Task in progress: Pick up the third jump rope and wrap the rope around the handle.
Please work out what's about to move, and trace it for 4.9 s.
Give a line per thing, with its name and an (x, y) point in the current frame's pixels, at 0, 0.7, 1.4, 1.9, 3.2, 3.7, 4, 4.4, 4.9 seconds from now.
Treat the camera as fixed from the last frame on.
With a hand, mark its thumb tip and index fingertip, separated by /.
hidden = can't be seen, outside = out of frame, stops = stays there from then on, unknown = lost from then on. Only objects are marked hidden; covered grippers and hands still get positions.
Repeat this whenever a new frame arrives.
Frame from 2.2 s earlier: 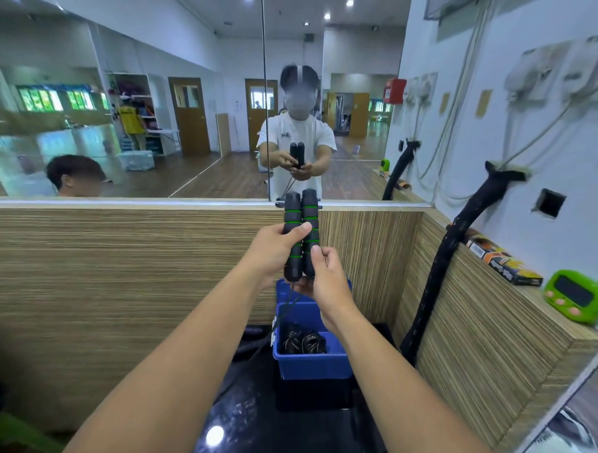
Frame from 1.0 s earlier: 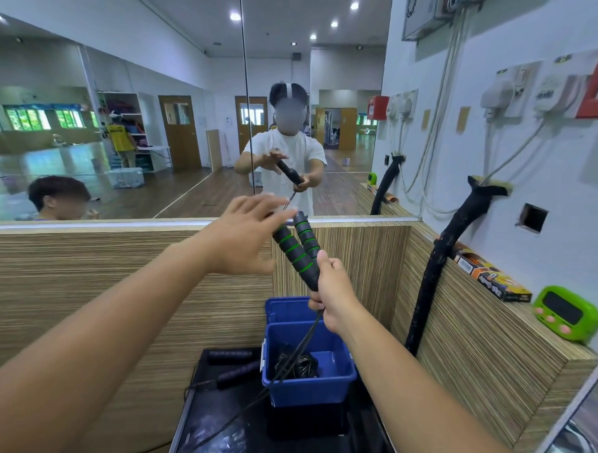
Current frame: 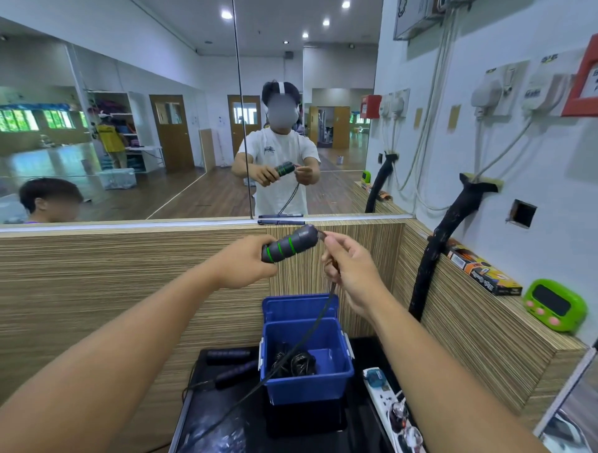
jump rope with green-striped black handles: (282, 248) (261, 223) (260, 287) (283, 264) (287, 251) (263, 269) (277, 295) (291, 269) (265, 251)
left hand: (275, 272)/(277, 259) (281, 226)/(275, 226) (255, 287)/(248, 284) (279, 289)/(269, 251) (284, 279)/(290, 234) (255, 285)/(269, 255) (263, 312)/(283, 278) (281, 290)/(295, 247) (260, 267)/(273, 236)
right hand: (325, 241)/(318, 236) (292, 297)/(293, 319) (304, 251)/(302, 258) (294, 273)/(292, 283) (300, 264)/(291, 273) (293, 272)/(292, 282) (289, 266)/(290, 267) (301, 263)/(298, 266) (281, 295)/(274, 299)

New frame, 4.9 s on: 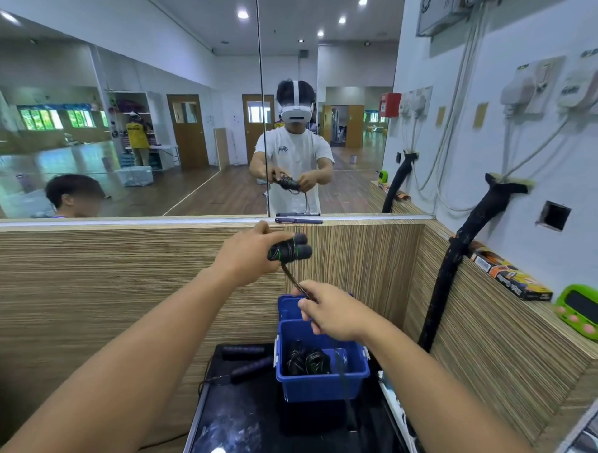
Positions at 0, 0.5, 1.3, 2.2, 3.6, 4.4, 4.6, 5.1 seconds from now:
jump rope with green-striped black handles: (286, 249) (307, 288) (295, 297) (286, 244) (301, 276) (264, 277) (270, 276) (271, 268)
left hand: (281, 265)/(294, 234) (294, 312)/(295, 268) (290, 307)/(307, 278) (286, 252)/(285, 225) (299, 292)/(289, 270) (276, 268)/(271, 280) (283, 270)/(275, 278) (284, 260)/(274, 265)
right hand: (302, 293)/(295, 297) (320, 257)/(318, 264) (315, 300)/(316, 300) (292, 293)/(297, 306) (311, 285)/(305, 287) (294, 320)/(285, 316) (292, 325)/(282, 326) (308, 302)/(304, 303)

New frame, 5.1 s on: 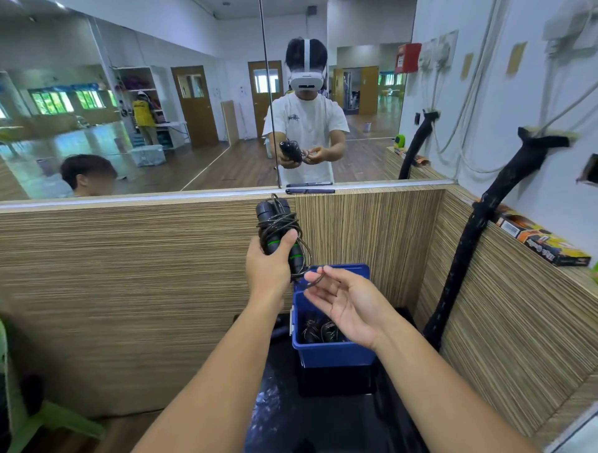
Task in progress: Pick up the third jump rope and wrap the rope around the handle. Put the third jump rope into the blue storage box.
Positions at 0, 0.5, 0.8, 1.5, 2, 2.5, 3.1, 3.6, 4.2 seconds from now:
jump rope with green-striped black handles: (281, 238) (286, 241) (285, 244) (279, 244) (290, 242) (299, 260) (291, 271) (304, 286) (337, 293)
left hand: (294, 229)/(284, 235) (302, 238)/(285, 239) (304, 240)/(292, 233) (294, 235)/(287, 237) (310, 243)/(292, 239) (314, 264)/(297, 260) (292, 270)/(295, 274) (300, 283)/(309, 281) (333, 285)/(334, 297)
right hand: (321, 272)/(316, 273) (322, 241)/(313, 235) (321, 235)/(311, 220) (314, 266)/(309, 204) (317, 248)/(325, 202) (320, 262)/(317, 280) (305, 270)/(307, 262) (310, 275)/(311, 275) (337, 286)/(343, 283)

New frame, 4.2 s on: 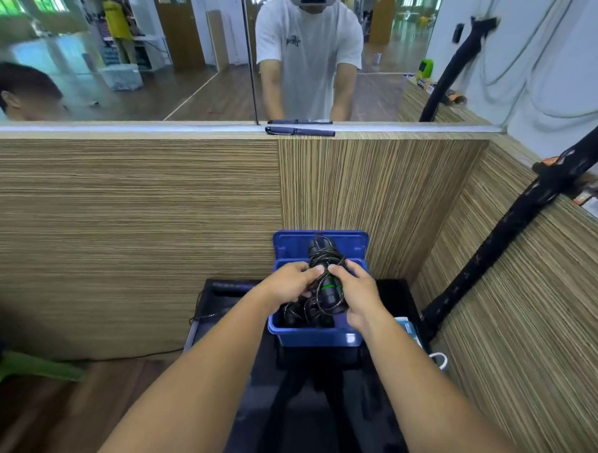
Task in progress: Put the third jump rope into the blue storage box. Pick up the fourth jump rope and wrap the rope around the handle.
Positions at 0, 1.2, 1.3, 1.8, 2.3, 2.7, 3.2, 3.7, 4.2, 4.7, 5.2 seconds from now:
jump rope with green-striped black handles: (327, 275) (342, 301) (342, 302) (339, 305) (339, 305) (338, 306) (340, 305) (340, 306) (341, 304) (341, 309) (341, 309)
jump rope with blue-striped black handles: (230, 299) (230, 299) (230, 299) (230, 299) (230, 299) (230, 299) (230, 299) (230, 299) (230, 299) (230, 299) (244, 297)
left hand: (322, 265)/(323, 279) (289, 288)/(288, 288) (290, 289)/(288, 289) (293, 292)/(290, 292) (280, 293)/(286, 283) (274, 293)/(277, 275) (277, 292)/(279, 279) (279, 289)/(278, 279) (267, 283)/(267, 279) (228, 283)/(231, 279) (232, 292)/(237, 280)
right hand: (328, 266)/(335, 260) (341, 297)/(355, 290) (340, 299)/(358, 285) (339, 305)/(351, 294) (346, 301)/(349, 297) (349, 305)/(348, 302) (346, 309)/(349, 305) (348, 304)/(348, 300) (332, 288)/(334, 290) (251, 280)/(251, 291) (241, 305)/(248, 318)

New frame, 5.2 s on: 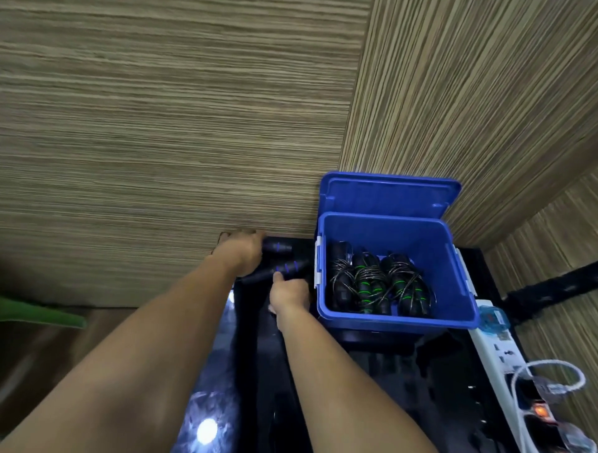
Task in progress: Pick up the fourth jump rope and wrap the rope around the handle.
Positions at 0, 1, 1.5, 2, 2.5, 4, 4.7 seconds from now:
jump rope with blue-striped black handles: (272, 260) (242, 248) (267, 188) hidden hidden hidden hidden
left hand: (256, 252)/(261, 236) (240, 247)/(242, 243) (278, 174)/(275, 176) outside unknown
right hand: (269, 270)/(277, 286) (253, 246)/(256, 238) (297, 203)/(298, 189) (471, 174)/(524, 40) unknown

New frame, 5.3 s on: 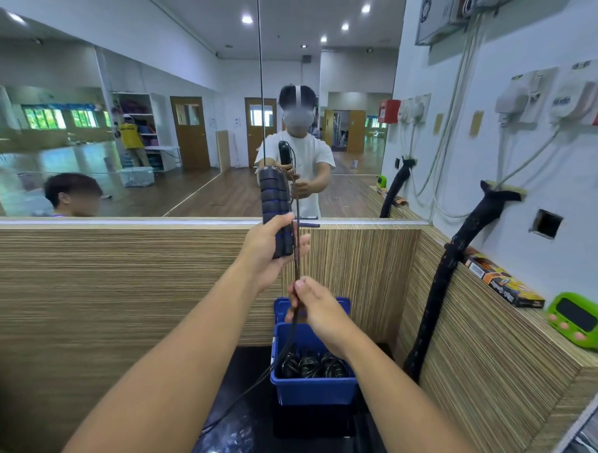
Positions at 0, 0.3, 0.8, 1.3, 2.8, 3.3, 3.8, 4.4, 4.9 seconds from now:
jump rope with blue-striped black handles: (277, 211) (270, 201) (282, 275) (290, 284) (304, 294) (277, 258) (295, 293) (299, 256) (285, 253)
left hand: (295, 219)/(297, 221) (287, 212)/(280, 213) (281, 280)/(272, 273) (271, 282)/(280, 276) (289, 315)/(306, 265) (274, 273)/(279, 239) (281, 311)/(298, 272) (294, 272)/(298, 231) (286, 266)/(290, 233)
right hand: (297, 280)/(287, 296) (293, 314)/(295, 332) (304, 279)/(299, 276) (301, 252)/(296, 252) (318, 287)/(313, 291) (296, 301)/(298, 315) (312, 270)/(311, 272) (311, 269)/(302, 288) (305, 314)/(307, 316)

